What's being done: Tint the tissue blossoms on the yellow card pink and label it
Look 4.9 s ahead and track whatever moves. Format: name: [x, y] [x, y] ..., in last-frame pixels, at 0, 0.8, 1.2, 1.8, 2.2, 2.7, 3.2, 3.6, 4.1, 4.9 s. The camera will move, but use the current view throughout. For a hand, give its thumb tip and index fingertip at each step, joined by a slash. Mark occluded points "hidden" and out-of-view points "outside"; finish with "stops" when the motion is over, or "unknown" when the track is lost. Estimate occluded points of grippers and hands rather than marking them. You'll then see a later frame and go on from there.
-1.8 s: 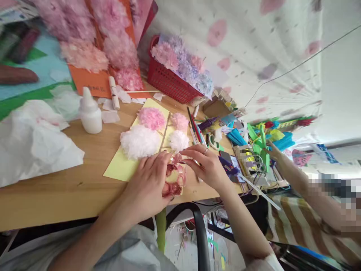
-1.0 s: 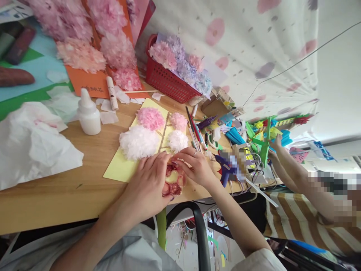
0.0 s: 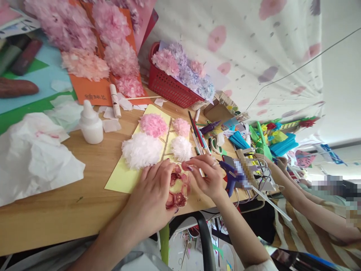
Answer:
small round pink blush pot: [186, 166] [187, 167] [187, 167] [207, 163] [189, 188] [170, 181] [171, 187] [184, 223] [112, 169] [106, 156]
white-handled makeup brush: hidden hidden hidden hidden [230, 185] [206, 168] [244, 202] [240, 207] [227, 201] [221, 208]
left hand: [172, 197]/[177, 166] [173, 197]/[177, 166] [174, 196]/[178, 165] [172, 203]/[177, 163] [192, 193]/[204, 178] [170, 182]/[165, 165] [162, 185]/[151, 177] unknown
right hand: [189, 165]/[182, 163] [189, 164]/[183, 163] [189, 165]/[183, 163] [212, 152]/[202, 153] [202, 169]/[181, 170] [205, 172]/[204, 177] [250, 180]/[230, 194] [245, 181]/[222, 196] [229, 183]/[218, 194] [218, 188]/[214, 196]

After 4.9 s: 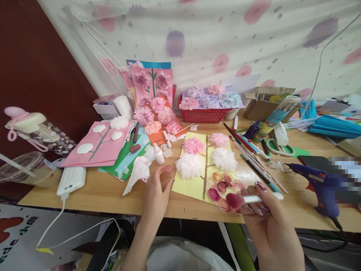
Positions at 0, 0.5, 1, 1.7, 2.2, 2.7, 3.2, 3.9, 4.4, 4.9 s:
white-handled makeup brush: [253, 199] [209, 209] [141, 256] [166, 225] [183, 202] [188, 217] [191, 220] [187, 213] [226, 239] [183, 265]
crumpled white tissue: [138, 173] [137, 175] [140, 221] [158, 221] [168, 208] [170, 208] [172, 211] [167, 213] [149, 203] [167, 219]
left hand: [172, 183]/[166, 172] [142, 176]/[135, 179] [114, 201]/[134, 194] [142, 194]/[148, 201] [151, 185]/[157, 191] [158, 185]/[165, 195] [164, 185]/[169, 191] [153, 180]/[159, 191] [148, 170]/[154, 180] [162, 174]/[163, 198]
right hand: [254, 185]/[261, 198] [221, 198]/[213, 202] [154, 220]/[161, 241] [171, 204]/[178, 229] [178, 200]/[186, 224] [180, 198]/[192, 220] [185, 198]/[194, 216] [184, 195]/[198, 218] [220, 218]/[208, 235] [171, 209]/[190, 239]

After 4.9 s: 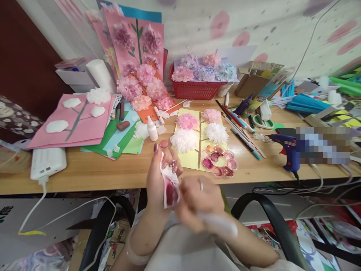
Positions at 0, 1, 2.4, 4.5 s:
white-handled makeup brush: [200, 214] hidden [210, 169] [208, 201]
crumpled white tissue: [170, 185] [173, 164] [179, 178] [178, 165]
left hand: [161, 144]/[166, 166] [163, 143]/[168, 152] [171, 156]/[192, 146] [169, 150]/[179, 136]

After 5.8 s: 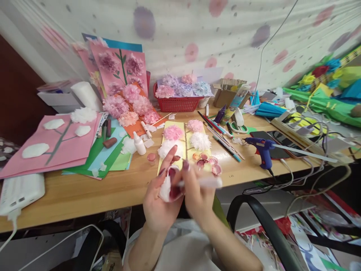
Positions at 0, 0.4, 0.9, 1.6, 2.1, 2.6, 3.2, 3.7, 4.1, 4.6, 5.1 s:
small round pink blush pot: [151, 157] [151, 157] [151, 157] [151, 157] [151, 157] [151, 157] [151, 157] [151, 157] [156, 159] [198, 171] [194, 173]
white-handled makeup brush: [195, 183] [203, 182] [186, 193] [195, 169] [187, 207] [194, 182] [266, 165] [240, 156] [230, 157] [229, 164] [219, 171]
crumpled white tissue: [169, 186] [159, 178] [163, 185] [165, 189] [160, 190] [137, 177] [121, 169] [110, 165] stops
left hand: [160, 166]/[169, 149] [150, 160]/[163, 146] [153, 161]/[174, 149] stops
right hand: [181, 166]/[170, 193] [188, 183]/[183, 185] [179, 171]/[172, 198] [186, 161]/[177, 177] [170, 191]/[171, 213] [182, 172]/[181, 193] [281, 168]/[267, 162] [243, 156]/[243, 156] [238, 152]/[233, 155] [236, 147]/[231, 163] [232, 146]/[225, 166]

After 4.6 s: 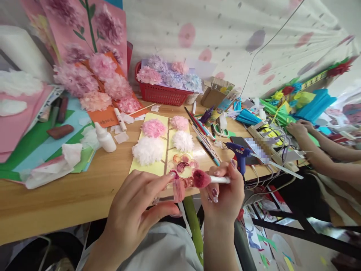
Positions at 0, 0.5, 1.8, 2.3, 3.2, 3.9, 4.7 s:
small round pink blush pot: [178, 189] [172, 190] [148, 172] [149, 171] [152, 171] [150, 173] [158, 170]
white-handled makeup brush: [214, 180] [203, 190] [213, 144] [199, 128] [196, 123] [213, 140] [196, 150]
left hand: [174, 202]/[174, 177] [162, 196]/[168, 177] [145, 178]/[147, 167] [145, 171]/[150, 172] [152, 175]/[152, 172] [152, 176]/[146, 164] [160, 170]/[162, 167]
right hand: [224, 160]/[216, 179] [221, 161]/[209, 184] [209, 128]/[208, 146] [190, 116]/[196, 129] [199, 107]/[199, 126] [209, 127]/[213, 136] [193, 139]/[199, 151]

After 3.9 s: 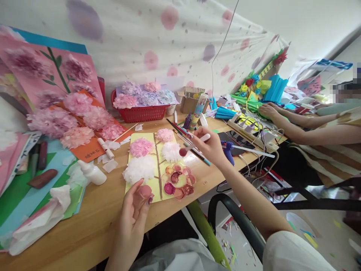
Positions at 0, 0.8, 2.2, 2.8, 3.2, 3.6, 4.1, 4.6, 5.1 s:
small round pink blush pot: [145, 192] [153, 187] [167, 149] [165, 139] [171, 142] [171, 133] [170, 132] [167, 136] [176, 143]
white-handled makeup brush: [195, 144] [184, 156] [202, 159] [193, 162] stops
left hand: [147, 195]/[140, 184] [154, 186]/[156, 183] [166, 151]/[168, 147] [164, 141]/[165, 134] [167, 138]/[170, 131] [171, 135]/[171, 130] [171, 134]/[169, 129] [167, 139]/[164, 135] [173, 147]/[177, 141]
right hand: [188, 134]/[194, 140] [178, 147]/[186, 157] [198, 159]/[191, 160] [191, 166]/[183, 159] [190, 168]/[182, 161] [190, 168]/[182, 162] [191, 172]/[182, 165] [190, 170]/[182, 164] [190, 168]/[183, 165]

